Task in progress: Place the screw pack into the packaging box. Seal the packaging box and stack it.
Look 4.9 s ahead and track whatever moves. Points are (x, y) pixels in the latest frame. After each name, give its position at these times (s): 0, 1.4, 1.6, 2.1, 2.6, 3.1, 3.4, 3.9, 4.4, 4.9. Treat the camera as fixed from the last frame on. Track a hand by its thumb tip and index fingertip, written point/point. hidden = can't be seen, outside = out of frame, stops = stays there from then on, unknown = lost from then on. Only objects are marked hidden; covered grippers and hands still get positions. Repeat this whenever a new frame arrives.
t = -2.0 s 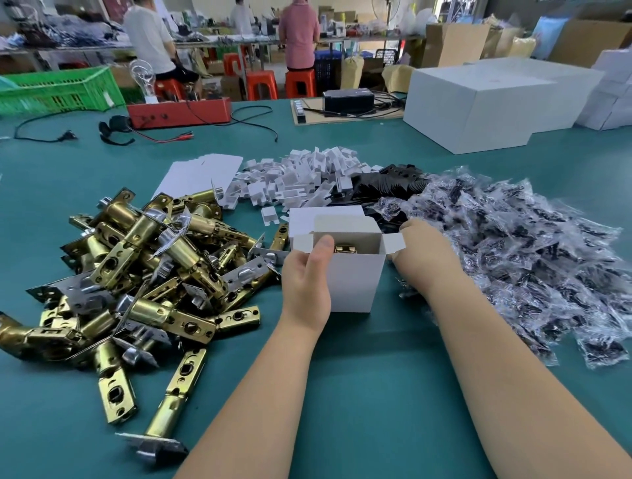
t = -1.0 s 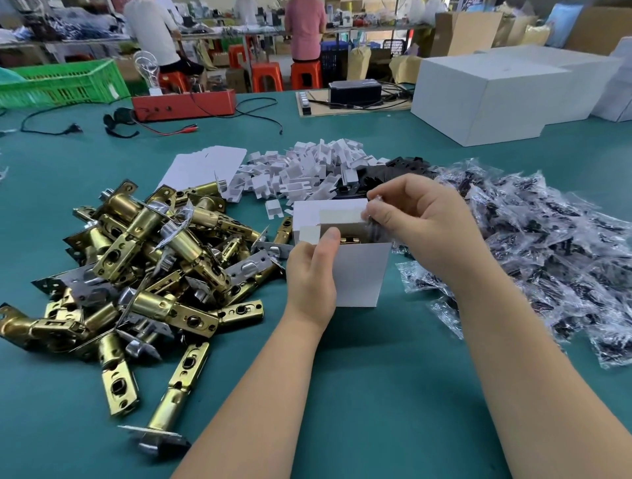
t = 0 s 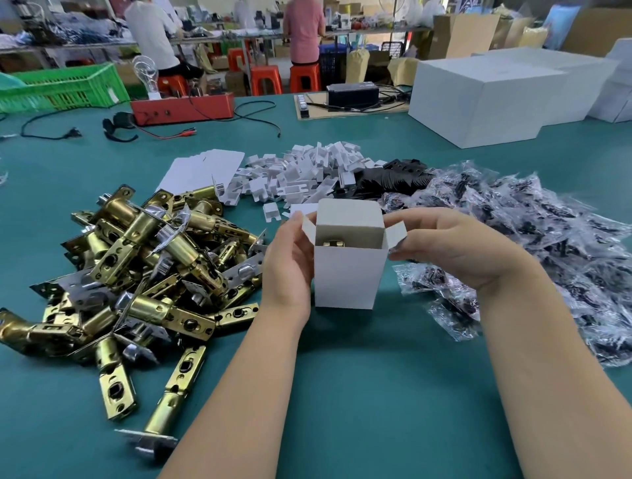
white packaging box: (349, 265) (341, 266) (341, 267) (343, 270) (319, 226) (325, 210) stops
left hand: (304, 214)/(335, 211) (329, 211)/(336, 207) (327, 217)/(339, 212) (327, 227)/(339, 221) (297, 212)/(280, 203) (302, 224)/(275, 192) (304, 241)/(306, 218) (333, 254)/(301, 214) (318, 239)/(321, 217) (313, 230)/(303, 213)
right hand: (392, 247)/(369, 235) (353, 217)/(343, 209) (355, 221)/(347, 212) (352, 245)/(349, 230) (344, 221)/(361, 208) (378, 208)/(383, 187) (368, 223)/(363, 200) (342, 247)/(365, 195) (387, 219)/(361, 208) (377, 215)/(345, 217)

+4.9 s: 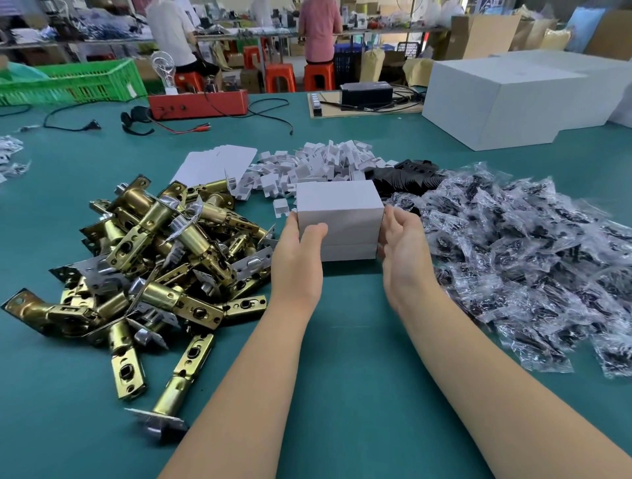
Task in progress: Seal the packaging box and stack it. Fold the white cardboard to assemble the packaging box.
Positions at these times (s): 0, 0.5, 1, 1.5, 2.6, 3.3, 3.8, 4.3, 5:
white folding cardboard box: (218, 166) (218, 166) (218, 166) (218, 165) (351, 271) (329, 273) (309, 268) (302, 266) (311, 273)
left hand: (323, 226)/(314, 210) (267, 156)/(266, 140) (262, 203)/(255, 189) (269, 202)/(254, 194) (321, 277)/(321, 228) (369, 294)/(336, 248) (298, 246)/(360, 243) (288, 239)/(350, 241) (320, 242)/(305, 235)
right hand: (387, 215)/(355, 215) (395, 214)/(380, 216) (389, 214)/(374, 213) (388, 214)/(375, 213) (380, 248)/(365, 249) (364, 255)/(346, 256) (314, 313)/(335, 235) (342, 286)/(325, 250) (347, 289)/(324, 253)

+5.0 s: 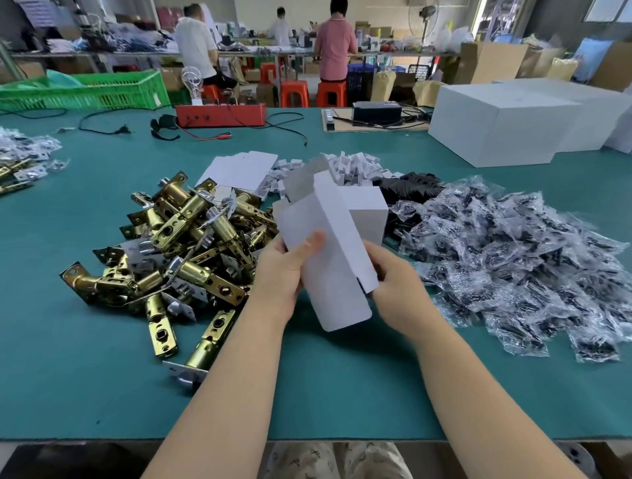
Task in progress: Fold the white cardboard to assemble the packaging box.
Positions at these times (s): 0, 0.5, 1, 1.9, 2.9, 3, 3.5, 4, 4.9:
white folding cardboard box: (328, 247) (344, 273) (376, 256) (354, 295) (353, 243) (339, 234) (362, 233) (366, 236) (323, 211)
left hand: (332, 231)/(319, 227) (331, 234)/(325, 274) (349, 243)/(347, 283) (329, 227)/(341, 251) (303, 226)/(297, 204) (285, 224)/(272, 199) (297, 214)/(322, 203) (304, 222)/(317, 207) (281, 221)/(302, 219)
right hand: (353, 276)/(335, 242) (365, 243)/(369, 270) (416, 227)/(404, 261) (351, 254)/(355, 243) (429, 222)/(388, 234) (419, 219)/(376, 230) (381, 246)/(379, 229) (390, 247)/(382, 235) (431, 222)/(402, 207)

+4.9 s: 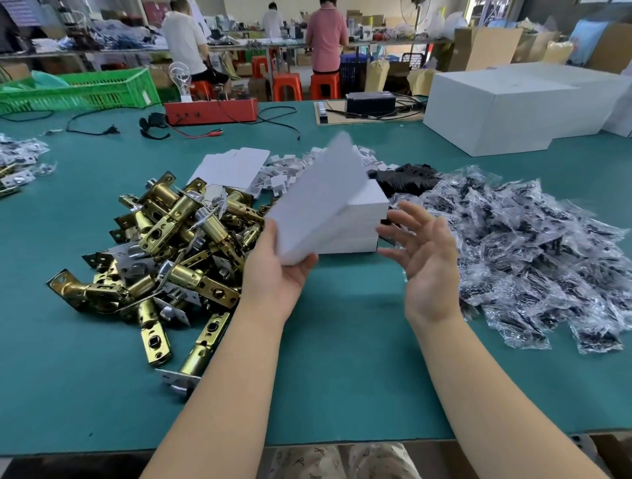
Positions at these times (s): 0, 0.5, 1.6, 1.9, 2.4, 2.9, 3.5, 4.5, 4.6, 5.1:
white packaging box: (363, 204) (347, 200) (341, 198) stops
white folding cardboard box: (316, 207) (273, 201) (280, 200) (285, 205) (332, 237) (349, 227) (345, 243) (351, 247) (352, 248) (352, 252)
left hand: (274, 220)/(295, 217) (262, 227)/(285, 218) (267, 227)/(286, 210) (271, 226)/(288, 208) (322, 254)/(341, 259) (307, 223)/(328, 223) (319, 223)/(338, 227) (341, 233)/(334, 217) (344, 237)/(306, 189) (333, 233)/(318, 203)
right hand: (427, 217)/(397, 201) (367, 221)/(383, 199) (386, 225)/(378, 208) (384, 230)/(377, 206) (339, 249)/(333, 194) (348, 236)/(347, 208) (368, 215)/(349, 208) (384, 226)/(372, 190) (384, 224)/(372, 189) (370, 218)/(356, 219)

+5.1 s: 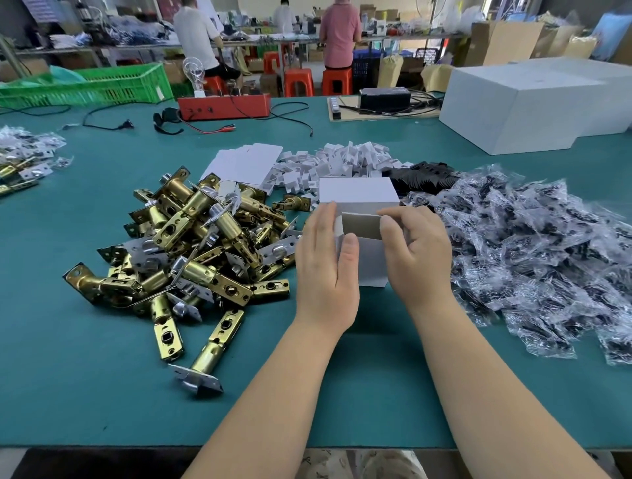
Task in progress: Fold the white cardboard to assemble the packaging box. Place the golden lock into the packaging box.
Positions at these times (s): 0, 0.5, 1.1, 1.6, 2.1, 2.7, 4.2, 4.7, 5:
golden lock latch: (212, 281) (212, 281) (212, 281) (232, 266) (253, 250) (359, 192) hidden hidden hidden
left hand: (349, 232)/(334, 201) (346, 233)/(346, 219) (346, 234)/(331, 205) (238, 267)/(252, 269) (256, 255)/(259, 252) (363, 153)/(349, 158) (347, 215)/(349, 209) (345, 213)/(346, 211) (351, 212)/(346, 213)
right hand: (387, 217)/(372, 218) (375, 219)/(373, 216) (375, 219)/(382, 209) (380, 222)/(380, 218) (378, 223)/(380, 218) (351, 241)/(372, 204) (381, 175)/(386, 174) (379, 186)/(380, 184) (388, 187)/(390, 189)

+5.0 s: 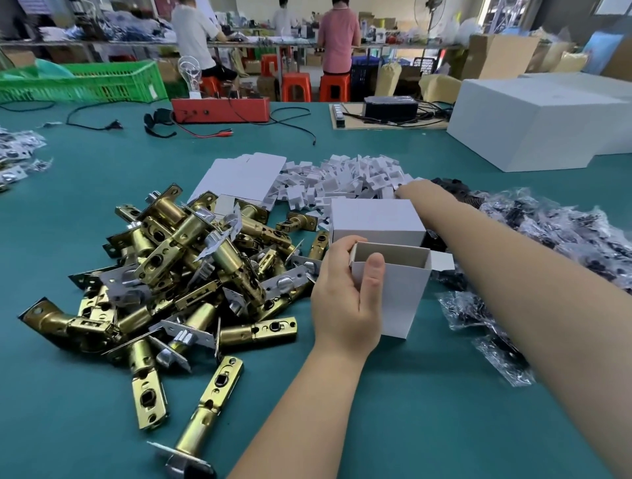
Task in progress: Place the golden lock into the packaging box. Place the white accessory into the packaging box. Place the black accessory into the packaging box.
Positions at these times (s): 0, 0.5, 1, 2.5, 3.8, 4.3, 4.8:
white plastic accessory: hidden (465, 182) (430, 239) hidden hidden hidden hidden
black strike plate: hidden hidden hidden hidden (412, 231) (400, 245) (416, 224)
left hand: (378, 248)/(364, 243) (374, 247)/(366, 241) (372, 242)/(388, 235) (366, 241)/(375, 251) (368, 234)/(386, 240) (364, 231)/(389, 233) (363, 233)/(388, 241)
right hand: (402, 206)/(404, 209) (464, 170)/(471, 143) (422, 232)/(426, 215) (420, 225)/(414, 229) (420, 222)/(414, 204) (407, 228)/(393, 221) (435, 216)/(433, 190)

